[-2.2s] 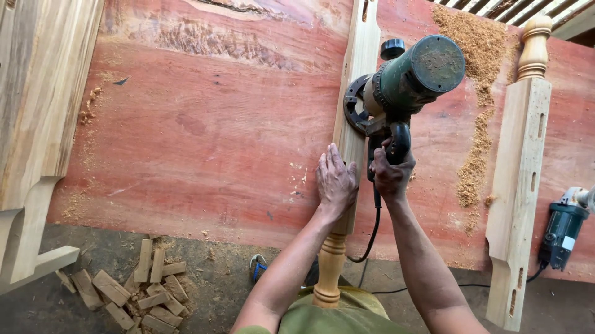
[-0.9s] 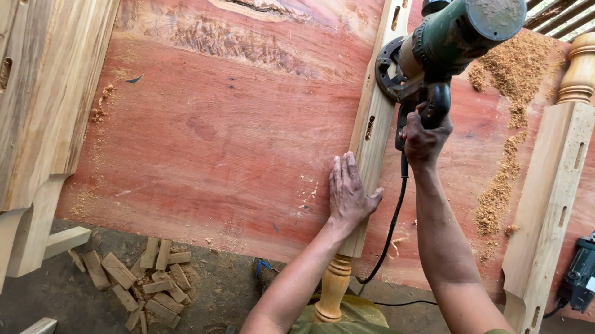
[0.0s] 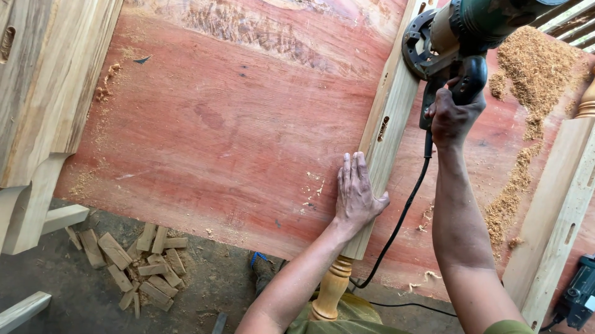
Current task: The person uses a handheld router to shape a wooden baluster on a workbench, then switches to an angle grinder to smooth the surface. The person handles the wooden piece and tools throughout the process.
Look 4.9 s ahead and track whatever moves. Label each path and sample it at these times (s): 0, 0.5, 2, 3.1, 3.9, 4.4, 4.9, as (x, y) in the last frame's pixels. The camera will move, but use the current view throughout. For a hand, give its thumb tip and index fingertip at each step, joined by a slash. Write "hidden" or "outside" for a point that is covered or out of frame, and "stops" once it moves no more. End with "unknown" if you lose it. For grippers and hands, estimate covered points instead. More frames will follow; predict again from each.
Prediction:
wooden baluster with turned end: (385, 139) (384, 138) (383, 134) (384, 128) (385, 124) (384, 127) (378, 146)
green handheld router: (467, 28) (468, 20) (457, 3) outside outside outside (530, 122)
right hand: (440, 91)/(444, 84) (445, 83)/(451, 79) (443, 55)/(451, 50) (452, 19)/(461, 14) outside outside (515, 176)/(527, 182)

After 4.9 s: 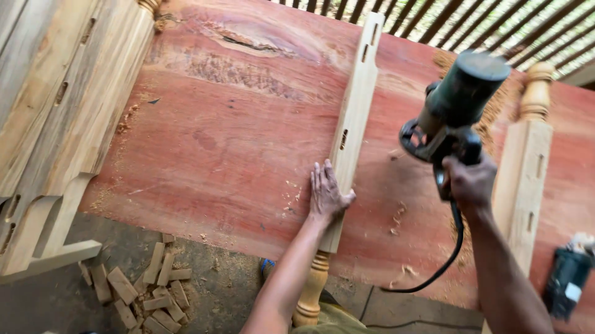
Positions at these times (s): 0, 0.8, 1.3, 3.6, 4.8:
wooden baluster with turned end: (344, 151) (337, 152) (342, 148) (309, 167) (298, 176)
green handheld router: (450, 116) (453, 324) outside (443, 220) (443, 220)
left hand: (353, 191)/(326, 161) (315, 202)/(314, 189) (295, 220)/(278, 192) (251, 209)/(250, 178) (245, 228)/(228, 196)
right hand: (447, 159)/(455, 162) outside outside (384, 250)/(405, 252) (568, 300)/(579, 319)

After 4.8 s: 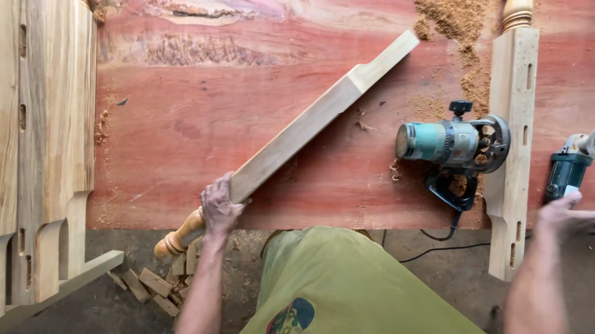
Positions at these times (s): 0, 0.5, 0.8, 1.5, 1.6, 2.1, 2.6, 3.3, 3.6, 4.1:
wooden baluster with turned end: (293, 137) (303, 128) (303, 126) (296, 191) (290, 202) (291, 202) (301, 204) stops
teal angle grinder: (569, 172) (576, 167) outside outside outside outside (404, 288) (333, 276) (306, 256) (304, 242)
left hand: (254, 200)/(229, 173) (319, 141)/(299, 107) (311, 146)/(287, 122) (274, 221)/(269, 178) (274, 228)/(274, 189) (268, 215)/(286, 191) outside (277, 327)/(295, 331) (289, 285)/(293, 254) (301, 253)/(292, 257)
right hand: (573, 193)/(584, 207) (547, 179)/(588, 187) (576, 204)/(576, 194) outside outside outside (388, 282)/(388, 273) (321, 264)/(328, 262) (289, 258)/(309, 245) (293, 251)/(307, 237)

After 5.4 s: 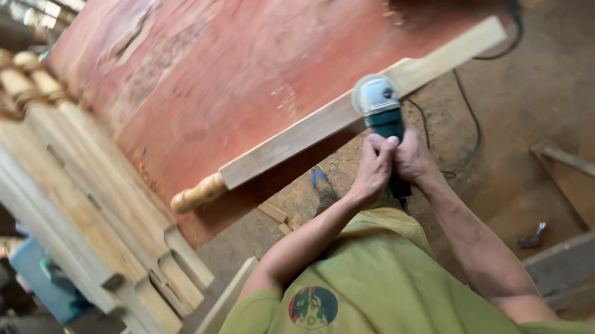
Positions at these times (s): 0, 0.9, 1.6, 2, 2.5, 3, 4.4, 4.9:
wooden baluster with turned end: (337, 115) (337, 115) (337, 115) (337, 115) (337, 115) (323, 120) (344, 119) (340, 116)
teal angle grinder: (386, 128) (303, 171) (259, 196) (240, 206) (243, 205) (316, 164) (270, 225) (288, 216)
left hand: (393, 135)/(386, 145) (307, 179)/(312, 181) (260, 202)/(270, 202) (242, 211)/(254, 212) (246, 210)/(257, 213) (243, 200)/(200, 165) (245, 208)/(225, 192) (242, 206)/(222, 190)
right hand: (365, 143)/(373, 130) (291, 186)/(306, 175) (245, 210)/(261, 196) (229, 220)/(243, 204) (227, 221)/(244, 200) (295, 179)/(311, 159) (252, 240)/(273, 216) (268, 233)/(290, 212)

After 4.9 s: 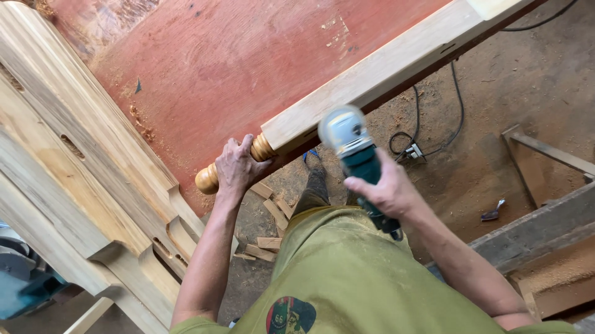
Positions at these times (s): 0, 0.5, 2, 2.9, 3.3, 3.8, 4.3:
wooden baluster with turned end: (390, 67) (389, 70) (378, 65) (384, 66) (403, 67) (376, 77) (404, 62)
teal angle grinder: (361, 165) (370, 163) (363, 148) (416, 148) (359, 175) (378, 172) (348, 179)
left hand: (274, 162)/(251, 142) (274, 162)/(251, 142) (270, 157)/(253, 138) (251, 154)/(239, 131) (247, 158)/(245, 143) (242, 165)/(236, 152) (251, 152)/(251, 142)
right hand: (340, 184)/(355, 163) (352, 174)/(367, 157) (347, 164)/(357, 144) (394, 159)/(407, 140) (342, 191)/(354, 167) (360, 189)/(373, 167) (333, 195)/(345, 173)

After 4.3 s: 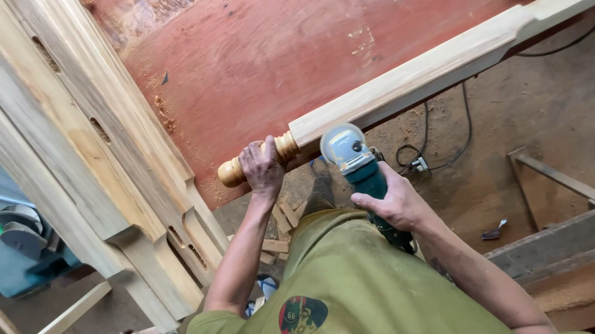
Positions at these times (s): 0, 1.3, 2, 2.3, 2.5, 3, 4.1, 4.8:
wooden baluster with turned end: (423, 76) (419, 78) (420, 79) (419, 77) (416, 78) (423, 74) (421, 69) (409, 89)
teal angle grinder: (366, 183) (435, 145) (335, 177) (370, 168) (335, 176) (393, 150) (447, 127) (451, 135)
left hand: (268, 151)/(269, 141) (269, 155)/(268, 142) (267, 156)/(266, 141) (270, 154)/(269, 134) (265, 153)/(264, 136) (275, 153)/(275, 129) (276, 151)/(276, 126) (286, 156)/(275, 137)
right hand: (351, 197)/(363, 177) (416, 149)/(429, 137) (326, 196)/(336, 172) (353, 179)/(367, 159) (322, 193)/(334, 168) (379, 161)/(388, 146) (430, 134)/(443, 122) (445, 142)/(443, 132)

